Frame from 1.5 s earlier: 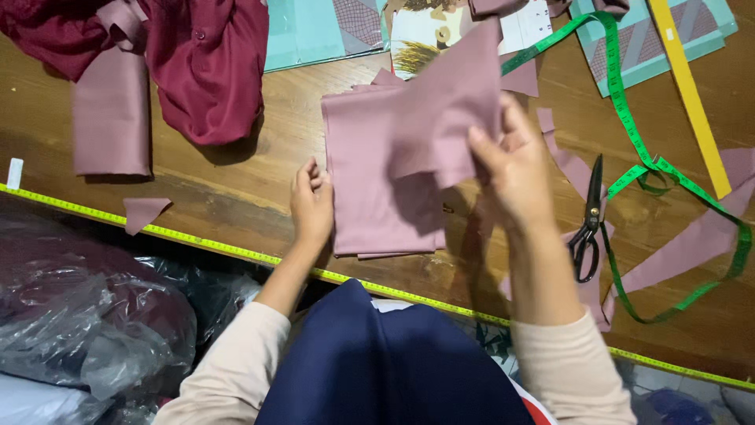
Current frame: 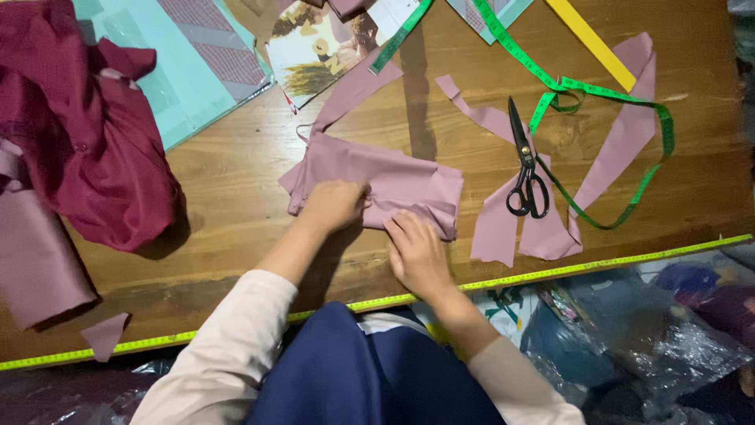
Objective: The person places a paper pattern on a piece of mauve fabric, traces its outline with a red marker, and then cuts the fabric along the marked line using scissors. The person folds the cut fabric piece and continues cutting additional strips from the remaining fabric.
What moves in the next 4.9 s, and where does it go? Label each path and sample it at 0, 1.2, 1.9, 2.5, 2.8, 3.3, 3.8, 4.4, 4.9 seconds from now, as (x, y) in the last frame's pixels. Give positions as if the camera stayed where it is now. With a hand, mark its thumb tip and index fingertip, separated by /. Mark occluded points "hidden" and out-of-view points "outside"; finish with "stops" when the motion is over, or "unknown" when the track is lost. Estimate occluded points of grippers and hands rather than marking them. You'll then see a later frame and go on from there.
folded mauve fabric bundle: (380, 187) (379, 157) (421, 182) (521, 98) (293, 48) (105, 101) (363, 120) (389, 124) (389, 124)
black tailor's scissors: (525, 159) (525, 159) (525, 159) (525, 159) (525, 159) (525, 159) (522, 155) (523, 184) (384, 173)
long tapered mauve fabric strip: (618, 142) (618, 142) (636, 146) (653, 131) (467, 145) (303, 189) (300, 191) (300, 191) (323, 205)
left hand: (364, 203)/(362, 199) (393, 168)/(391, 176) (433, 219)/(427, 207) (576, 173)/(541, 141) (318, 96)/(306, 93) (143, 143)/(119, 140) (353, 162)/(343, 142) (274, 206)/(237, 228) (345, 208)/(311, 209)
right hand: (395, 240)/(387, 224) (397, 179)/(399, 168) (590, 237)/(571, 226) (598, 178)/(605, 167) (575, 197)/(584, 193) (423, 219)/(419, 193) (508, 199)/(528, 185) (514, 234)/(517, 222) (416, 200)/(408, 182)

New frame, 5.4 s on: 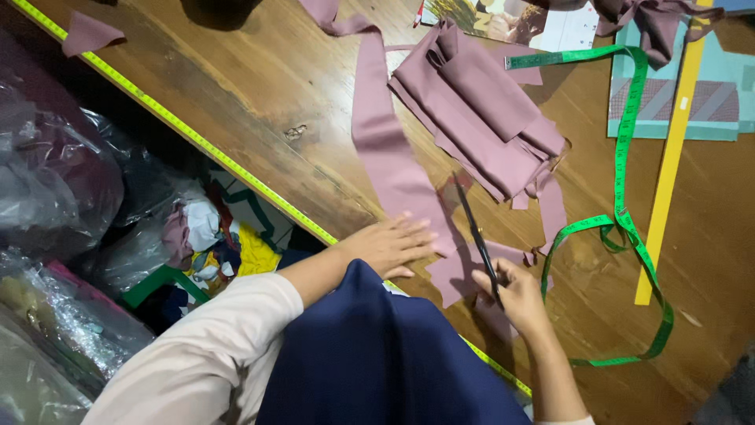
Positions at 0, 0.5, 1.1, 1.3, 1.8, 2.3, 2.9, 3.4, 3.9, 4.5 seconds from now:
black tailor's scissors: (480, 244) (486, 266) (492, 277) (488, 279) (480, 262) (467, 247) (454, 227) (444, 218) (430, 192) (423, 182)
long tapered mauve fabric strip: (393, 159) (406, 156) (387, 136) (388, 138) (388, 140) (391, 148) (396, 153) (396, 157) (396, 156) (397, 179)
left hand: (416, 272)/(434, 246) (419, 151)/(398, 93) (419, 183)/(407, 138) (434, 238)/(414, 176) (436, 243)/(415, 177) (437, 250)/(417, 184) (439, 263)/(420, 195) (437, 272)/(423, 203) (436, 276)/(423, 206) (404, 190)/(379, 131)
right hand: (474, 275)/(483, 282) (483, 300)/(496, 313) (498, 306)/(505, 322) (496, 307)/(503, 322) (477, 291)/(493, 301) (465, 280)/(481, 286) (448, 259)/(465, 269) (443, 253)/(455, 260) (427, 230)/(442, 235) (425, 221)/(432, 220)

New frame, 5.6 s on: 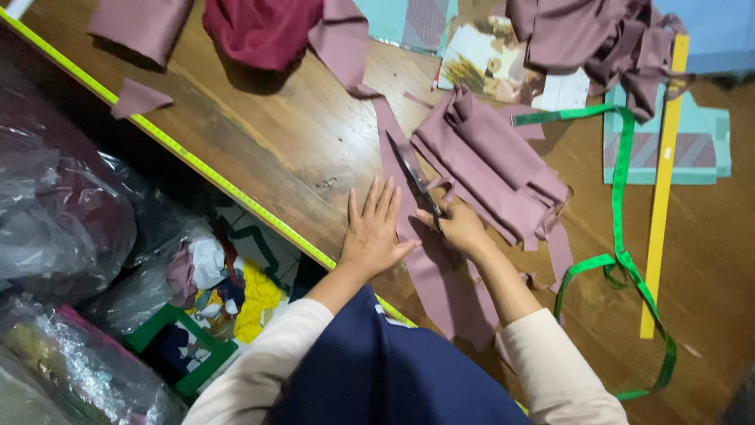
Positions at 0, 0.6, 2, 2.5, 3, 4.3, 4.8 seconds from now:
black tailor's scissors: (416, 184) (451, 223) (469, 282) (454, 265) (437, 246) (390, 186) (379, 166)
long tapered mauve fabric strip: (422, 242) (391, 205) (386, 186) (384, 188) (384, 186) (384, 183) (396, 209)
left hand: (417, 245)/(400, 188) (391, 201)/(364, 151) (427, 296)/(439, 275) (428, 297)/(441, 275) (428, 298)/(436, 279) (429, 286)/(425, 259) (426, 283)/(423, 263)
right hand: (413, 211)/(429, 219) (440, 242)/(448, 242) (473, 316)/(487, 315) (458, 298)/(474, 304) (450, 288)/(458, 281) (387, 216)/(408, 227) (383, 200)/(406, 204)

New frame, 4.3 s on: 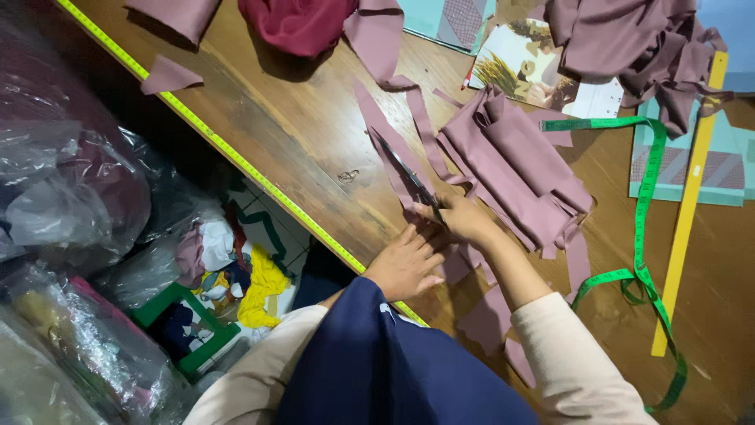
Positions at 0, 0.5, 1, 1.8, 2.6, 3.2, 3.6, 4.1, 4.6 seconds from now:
folded mauve fabric bundle: (514, 168) (514, 168) (515, 171) (512, 170) (519, 126) outside (335, 50) (423, 172) (453, 205)
black tailor's scissors: (413, 179) (403, 159) (495, 279) (513, 279) stops
long tapered mauve fabric strip: (403, 177) (415, 203) (423, 240) stops
narrow mauve fabric tie strip: hidden hidden (437, 212) (437, 212) (437, 212) (416, 174) (412, 172) (425, 157) (440, 228)
left hand: (443, 284)/(440, 257) (440, 280)/(439, 260) (497, 166)/(517, 132) (486, 174)/(499, 170) (539, 153)/(527, 156) (443, 30)/(424, 21) (368, 68)/(354, 78) (460, 198)/(450, 168) (453, 189)/(447, 199)
right hand: (408, 209)/(427, 223) (404, 193)/(426, 199) (493, 330)/(506, 308) (508, 206)/(516, 186) (538, 156)/(546, 142) (442, 176)/(457, 171) (417, 175)/(425, 174) (450, 155)/(450, 150) (487, 247)/(471, 252)

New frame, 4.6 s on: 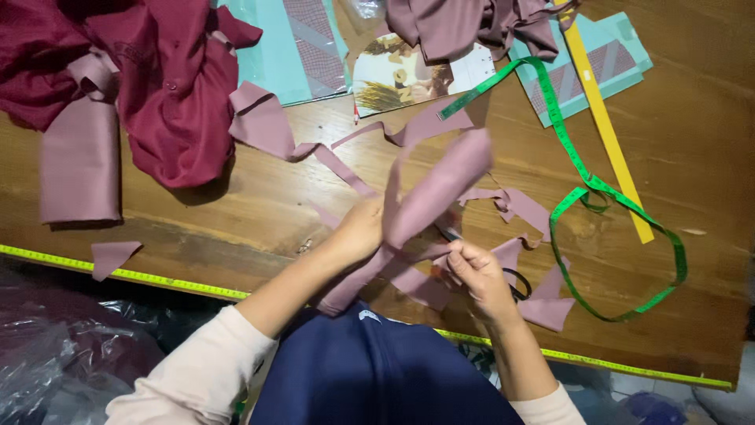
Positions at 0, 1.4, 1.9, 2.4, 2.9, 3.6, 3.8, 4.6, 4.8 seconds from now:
folded mauve fabric bundle: (407, 222) (468, 166) (432, 158) (429, 154) (433, 168) (431, 162) (429, 161) stops
narrow mauve fabric tie strip: (407, 248) (442, 190) (436, 151) (417, 153) (436, 151) (439, 166) (434, 165) (438, 159) (442, 152)
left hand: (396, 214)/(397, 224) (442, 153)/(442, 175) (439, 126)/(436, 150) (435, 168)/(432, 166) (437, 160)/(438, 160) (438, 170)/(436, 170) (430, 165)/(428, 166) (443, 161)/(441, 154) (444, 158)/(439, 155)
right hand: (446, 251)/(435, 262) (458, 202)/(452, 207) (460, 174)/(451, 154) (434, 158)/(426, 150) (440, 144)/(440, 143) (443, 169)/(445, 168) (440, 166)/(439, 166) (447, 151)/(451, 152) (452, 149)/(446, 138)

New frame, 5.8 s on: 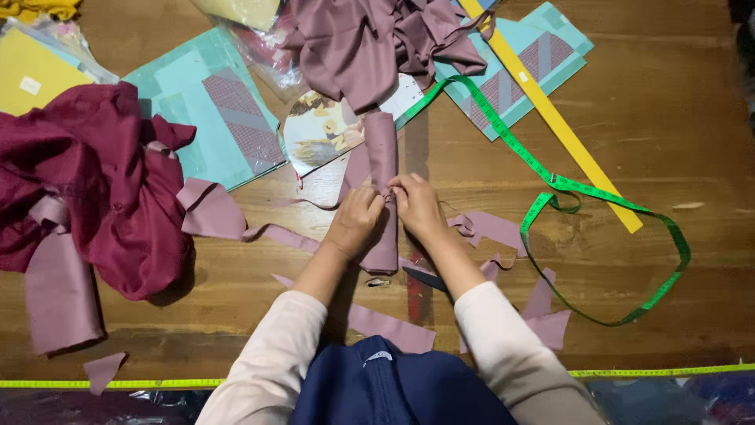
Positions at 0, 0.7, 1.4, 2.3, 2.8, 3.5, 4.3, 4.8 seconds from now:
folded mauve fabric bundle: (380, 192) (314, 173) (91, 287) (120, 265) stops
folded mauve fabric bundle: (61, 289) (84, 281) (25, 338) (396, 214) (395, 204) (429, 167) (414, 165) (463, 170)
narrow mauve fabric tie strip: (386, 194) hidden hidden (103, 255) stops
left hand: (382, 199)/(376, 208) (84, 285)/(43, 292) (64, 342)/(52, 317) (365, 232)/(365, 215) (344, 208)/(332, 197) (413, 225)/(401, 203) (357, 191)/(361, 205) (366, 196)/(363, 206)
right hand: (394, 190)/(387, 186) (300, 180)/(315, 146) (101, 293)/(51, 251) (447, 212)/(447, 196) (389, 219)/(382, 207) (435, 202)/(451, 188) (400, 228)/(388, 206) (531, 226)/(569, 219)

